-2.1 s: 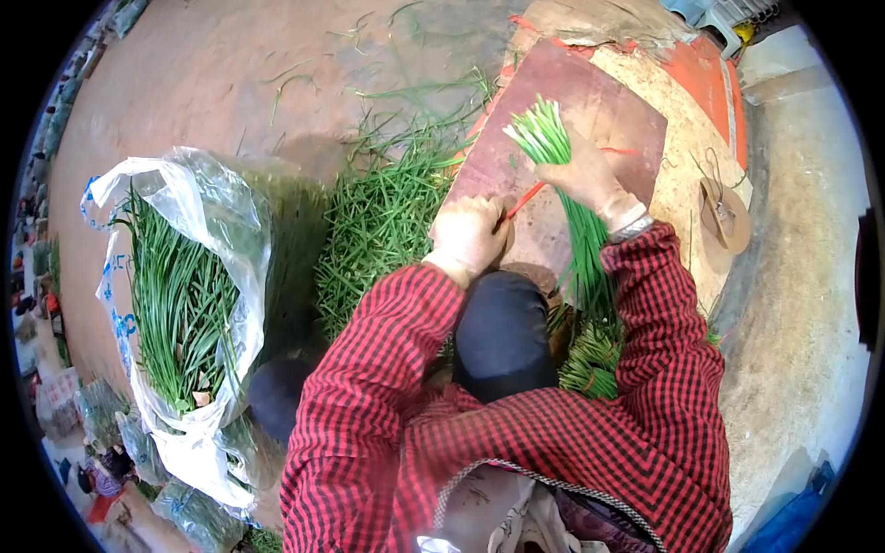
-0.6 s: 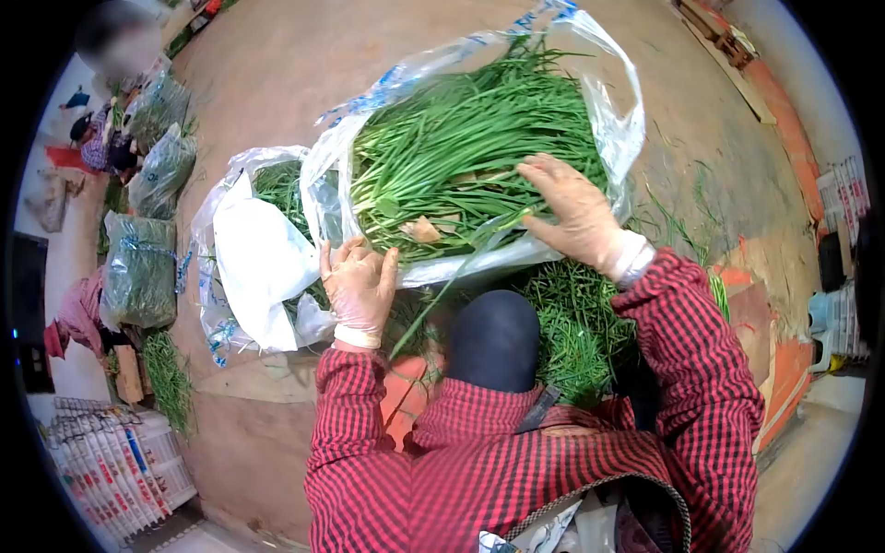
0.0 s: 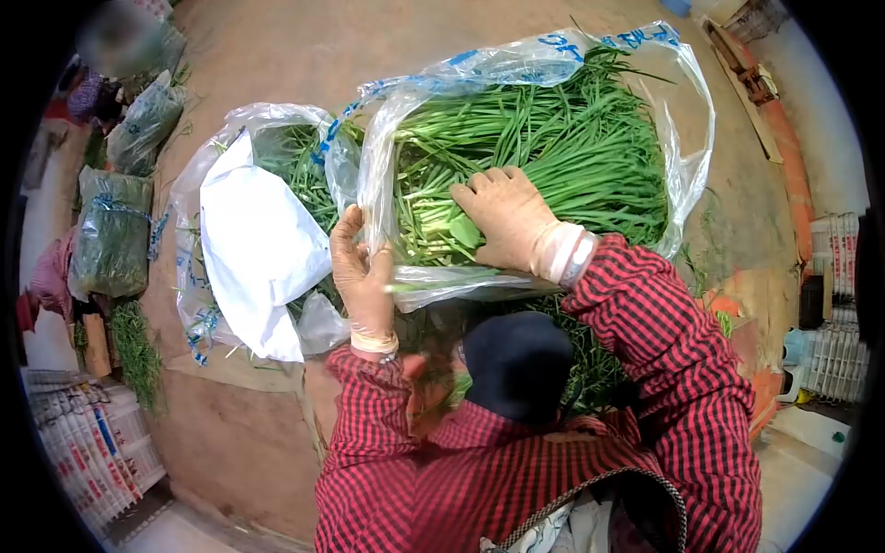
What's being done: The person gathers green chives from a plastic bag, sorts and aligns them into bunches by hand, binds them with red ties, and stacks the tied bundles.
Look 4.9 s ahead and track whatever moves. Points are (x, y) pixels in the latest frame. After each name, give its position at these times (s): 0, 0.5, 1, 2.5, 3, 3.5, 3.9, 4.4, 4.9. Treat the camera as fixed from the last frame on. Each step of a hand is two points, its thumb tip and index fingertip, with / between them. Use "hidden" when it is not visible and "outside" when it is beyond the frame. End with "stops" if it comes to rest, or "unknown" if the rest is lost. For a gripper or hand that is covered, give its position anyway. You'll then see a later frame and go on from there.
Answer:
large bunch of green chives: (532, 207) (526, 158) (493, 122) (529, 163) (593, 121) (776, 214) (785, 366) (772, 395) (659, 419)
left hand: (382, 251)/(355, 211) (375, 250)/(351, 211) (360, 239)/(350, 200) (438, 211)/(431, 171) (449, 146)/(451, 113) (486, 142)/(465, 118) (523, 164)/(520, 134) (744, 426)/(756, 372) (667, 387)/(675, 394)
right hand: (473, 243)/(461, 189) (488, 168)/(497, 120) (448, 171)/(452, 88) (492, 214)/(460, 132) (593, 130)/(595, 89) unknown

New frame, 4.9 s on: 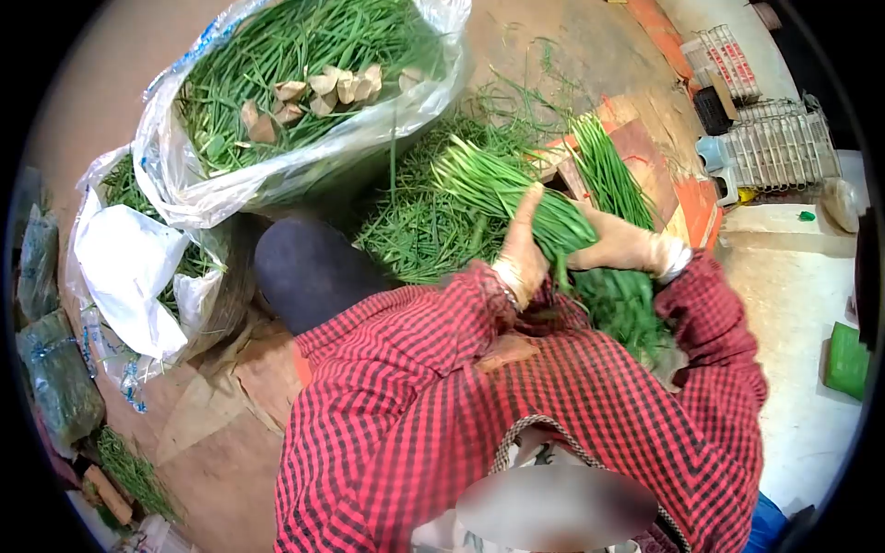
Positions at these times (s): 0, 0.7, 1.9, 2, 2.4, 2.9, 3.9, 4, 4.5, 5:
large bunch of green chives: (546, 221) (514, 189) (533, 196) (531, 168) (518, 142) (500, 127) (514, 210) (510, 208) (561, 207) (541, 204)
left hand: (532, 184)/(556, 193) (571, 186)/(583, 187) (633, 248)/(637, 243) (616, 236)/(621, 231) (604, 195)/(616, 201) (570, 166)/(596, 176) (498, 187)/(533, 199) (512, 197)/(534, 203) (570, 271)/(569, 259) (495, 339)/(507, 290)
right hand: (571, 267)/(554, 202) (533, 196)/(532, 185) (589, 197)/(574, 173) (591, 144)/(593, 125) (570, 121)/(558, 89) (555, 113)/(542, 74) (527, 279)/(538, 236) (527, 292)/(538, 244) (599, 221)/(542, 226) (647, 176)/(621, 139)

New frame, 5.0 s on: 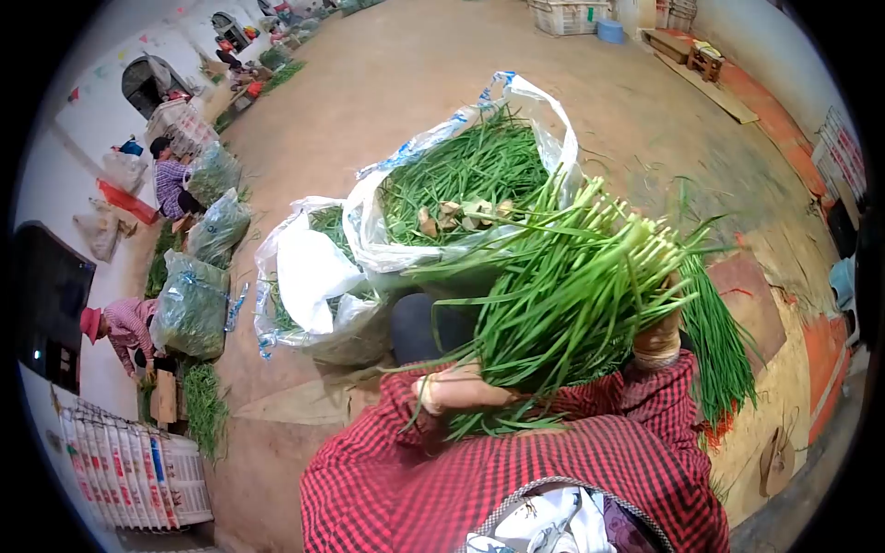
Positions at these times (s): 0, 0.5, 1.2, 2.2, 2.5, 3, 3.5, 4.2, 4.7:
large bunch of green chives: (567, 297) (500, 370) (498, 364) (490, 355) stops
left hand: (518, 395)/(540, 363) (462, 442)/(478, 425) (445, 452)/(461, 427) (469, 430)/(482, 409) (464, 431)/(476, 414) (456, 426)/(483, 408) (453, 429)/(472, 409) (457, 425)/(479, 402) (453, 429)/(466, 407)
right hand: (666, 277)/(642, 248) (575, 302)/(574, 302) (713, 231)/(700, 243) (535, 325)/(526, 311) (544, 315)/(544, 314) (631, 292)/(638, 278) (568, 325)/(570, 310) (643, 274)/(653, 260) (599, 289)/(599, 280)

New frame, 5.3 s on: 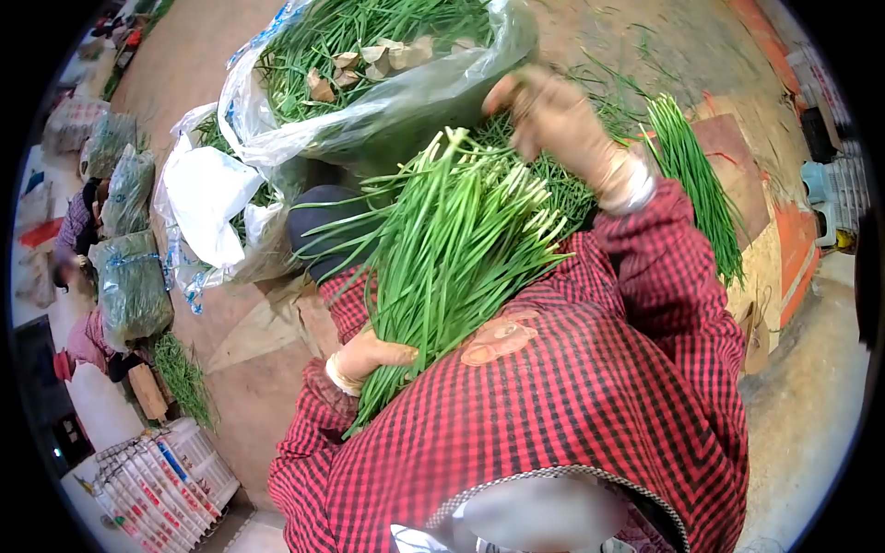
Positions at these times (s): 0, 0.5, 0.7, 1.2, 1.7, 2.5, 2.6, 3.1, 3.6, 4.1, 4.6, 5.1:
large bunch of green chives: (445, 260) (447, 248) (436, 244) (453, 265) (428, 226) (407, 221) (400, 220) (394, 243) (404, 264) (403, 273) (412, 270) (407, 264)
left hand: (412, 358)/(426, 322) (415, 349)/(425, 304) (410, 339)/(420, 287) (421, 339)/(437, 300) (383, 315)/(387, 278) (354, 300)/(361, 232) (349, 300)/(355, 231) (339, 307)/(360, 238) (336, 320)/(365, 261) (344, 325)/(371, 269) (347, 321)/(376, 275) (355, 323)/(371, 269)
right hand: (503, 94)/(491, 105) (519, 173)/(509, 111) (484, 161)/(502, 51) (420, 197)/(412, 185) (635, 66)/(611, 71) (543, 173)/(539, 157) (573, 160)/(577, 137) (419, 215)/(435, 163) (531, 164)/(523, 146) (414, 220)/(443, 202) (503, 147)/(506, 140) (434, 233)/(436, 204)

